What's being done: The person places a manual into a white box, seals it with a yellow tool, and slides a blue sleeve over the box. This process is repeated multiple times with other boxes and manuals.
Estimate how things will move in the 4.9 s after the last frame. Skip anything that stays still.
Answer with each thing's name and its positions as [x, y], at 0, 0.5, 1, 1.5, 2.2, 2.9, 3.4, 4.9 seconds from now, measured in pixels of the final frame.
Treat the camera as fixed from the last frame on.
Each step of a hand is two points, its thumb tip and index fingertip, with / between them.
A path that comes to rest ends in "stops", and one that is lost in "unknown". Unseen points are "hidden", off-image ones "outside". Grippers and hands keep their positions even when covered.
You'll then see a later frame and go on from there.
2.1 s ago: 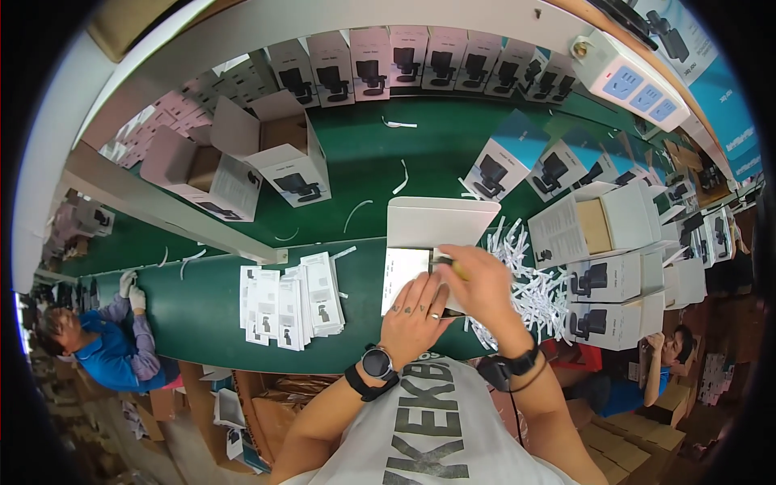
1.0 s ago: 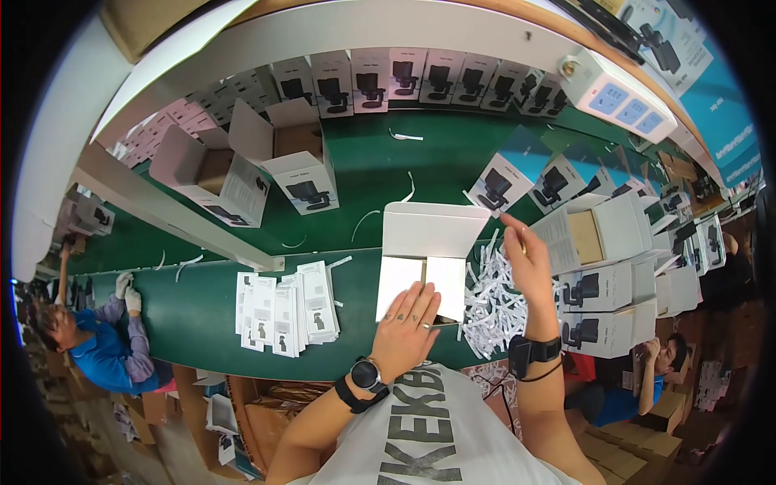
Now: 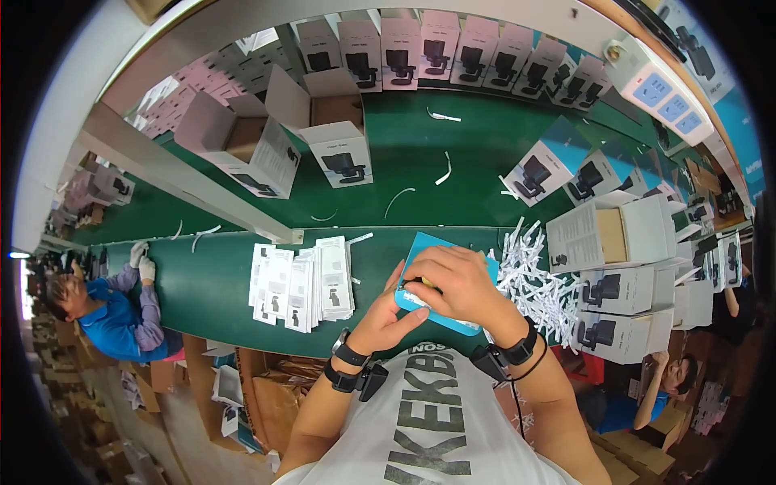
yellow tool: [427, 283] [435, 289] [578, 247] [465, 322] [440, 326] [471, 348] [476, 359] hidden
white box with blue lid: [446, 281] [441, 280] [437, 282] [421, 272] [405, 271] [525, 155] [520, 141] [520, 141]
white box with blue lid: [330, 127] [330, 127] [330, 127] [330, 127] [330, 127] [330, 127] [343, 131] [405, 259]
left hand: [424, 318]/[432, 297] [422, 316]/[429, 295] [416, 306]/[410, 270] [398, 311]/[392, 289] [410, 316]/[425, 280] [491, 161]/[484, 125] [372, 126]/[365, 101] [224, 316]/[204, 259]
right hand: [413, 287]/[414, 279] [416, 299]/[416, 288] [548, 249]/[555, 239] [447, 317]/[457, 297] [431, 317]/[429, 306] [473, 319]/[465, 317] [481, 333]/[475, 328] [427, 298]/[432, 281]

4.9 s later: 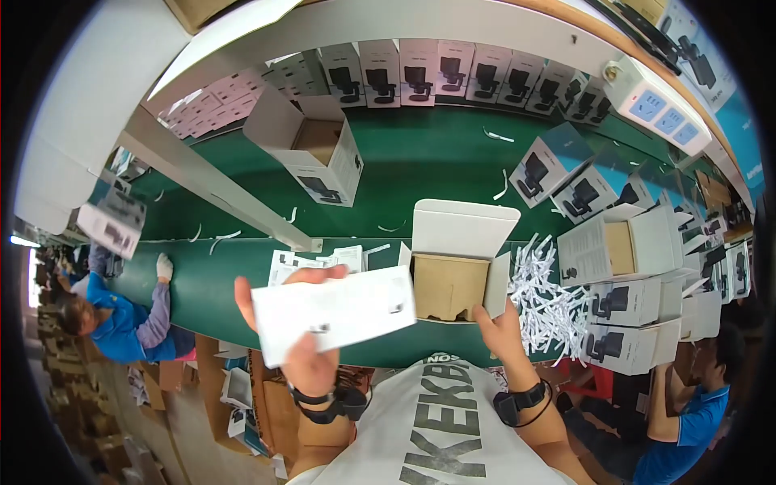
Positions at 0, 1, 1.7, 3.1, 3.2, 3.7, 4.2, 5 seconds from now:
yellow tool: hidden [510, 284] [512, 273] [508, 289] [511, 294] [528, 304] hidden hidden
white box with blue lid: [458, 273] [445, 264] hidden hidden [454, 271] [457, 290] [456, 284] [448, 284]
left hand: [311, 326]/[286, 265] [464, 329]/[464, 280] unknown
right hand: [479, 309]/[483, 294] [497, 279]/[504, 269] [502, 268]/[505, 265] [494, 295]/[501, 283] [502, 294]/[508, 280] [514, 281]/[510, 252] [477, 323]/[487, 302] [476, 323]/[479, 308]

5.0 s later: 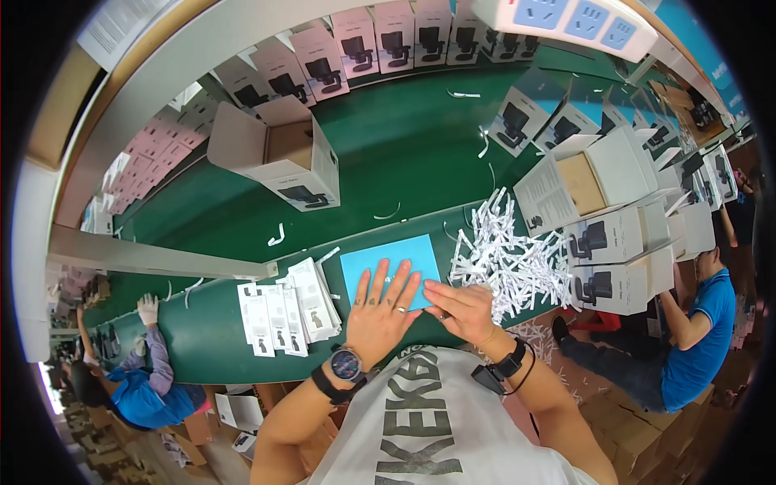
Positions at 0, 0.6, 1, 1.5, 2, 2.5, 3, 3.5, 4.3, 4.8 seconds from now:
yellow tool: hidden [495, 300] [472, 329] [482, 267] [486, 306] [489, 342] [481, 344] [481, 273] [474, 263] [468, 252]
white box with blue lid: [390, 274] [470, 145] [485, 136] stops
white box with blue lid: [286, 155] [286, 155] [286, 155] [374, 198] [414, 235] [410, 261] [410, 261] [423, 262] [410, 260] [402, 259]
white folded manual: hidden hidden hidden hidden [283, 310] [286, 307] [285, 342] hidden hidden hidden
left hand: [416, 314]/[419, 276] [469, 157]/[448, 119] [431, 151]/[422, 100] [334, 260]/[362, 245] [302, 320]/[280, 310] [306, 318]/[288, 309] [291, 341]/[222, 306] [404, 311]/[372, 261] unknown
right hand: [435, 307]/[430, 292] [482, 294]/[478, 290] [466, 309]/[458, 304] [459, 271]/[470, 247] [452, 276]/[456, 260] [466, 324]/[467, 309] [468, 330]/[462, 326] [465, 274]/[466, 263] [460, 260]/[464, 255] [458, 248]/[459, 244]

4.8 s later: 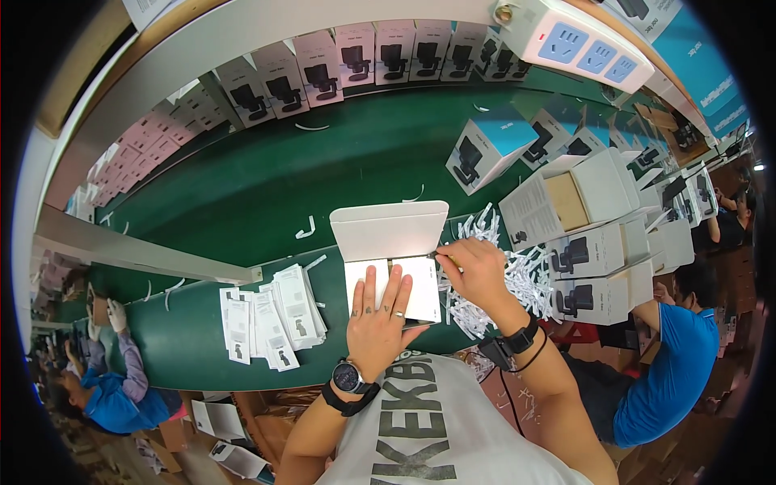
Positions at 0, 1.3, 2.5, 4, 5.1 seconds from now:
yellow tool: [453, 263] [473, 301] [439, 327] [528, 334] hidden
white box with blue lid: [390, 267] [398, 294] [399, 282] [442, 142] [442, 142]
white box with blue lid: [564, 201] [564, 201] [564, 201] [561, 197] [421, 274]
left hand: [423, 328]/[408, 278] [416, 332]/[403, 293] [405, 330]/[411, 291] [523, 179]/[510, 175] [277, 327]/[268, 326]
right hand: [444, 258]/[445, 255] [449, 266]/[445, 251] [435, 319]/[432, 301] [514, 329]/[524, 317] [452, 302]/[456, 283]

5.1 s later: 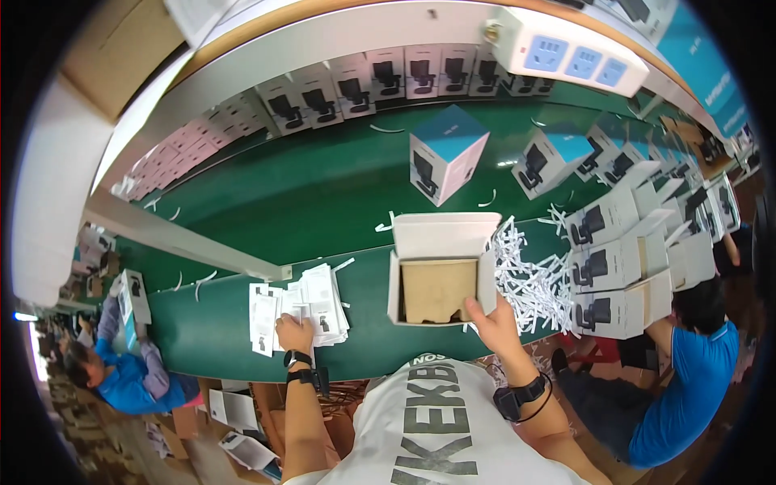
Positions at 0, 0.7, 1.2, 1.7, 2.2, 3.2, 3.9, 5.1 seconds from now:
yellow tool: hidden [486, 333] [479, 294] [498, 280] [536, 281] [405, 286] [491, 328] [416, 320]
white box with blue lid: [441, 279] [440, 278] [439, 273] [438, 275] [436, 277] [435, 275] [422, 298] [413, 298]
left hand: [301, 324]/[293, 323] [409, 310]/[410, 274] [460, 333]/[446, 281] unknown
right hand: [469, 305]/[474, 288] [471, 332]/[472, 328] [471, 300]/[473, 290] [486, 275]/[490, 273] [513, 285]/[519, 278] [403, 290]/[405, 279] [471, 334]/[467, 327] [408, 324]/[396, 311]

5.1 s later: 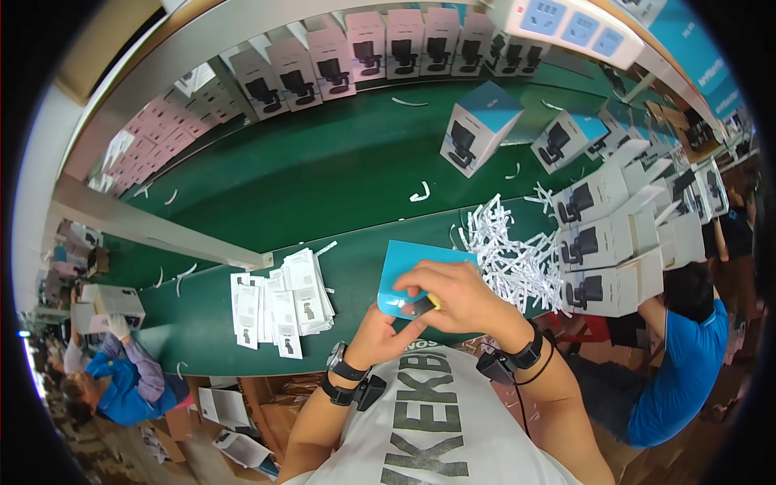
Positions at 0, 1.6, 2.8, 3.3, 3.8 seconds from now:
yellow tool: [428, 302] [463, 333] [470, 239] [602, 331] hidden
white box with blue lid: [427, 279] [420, 274] [436, 268] [420, 135] [445, 128]
left hand: [421, 325]/[422, 303] [401, 316]/[409, 275] [432, 307]/[451, 251] [419, 138]/[414, 102] [434, 187]/[433, 152]
right hand: [419, 306]/[407, 293] [448, 320]/[456, 299] [454, 232]/[454, 222] [599, 312]/[606, 314] [620, 313]/[616, 312]

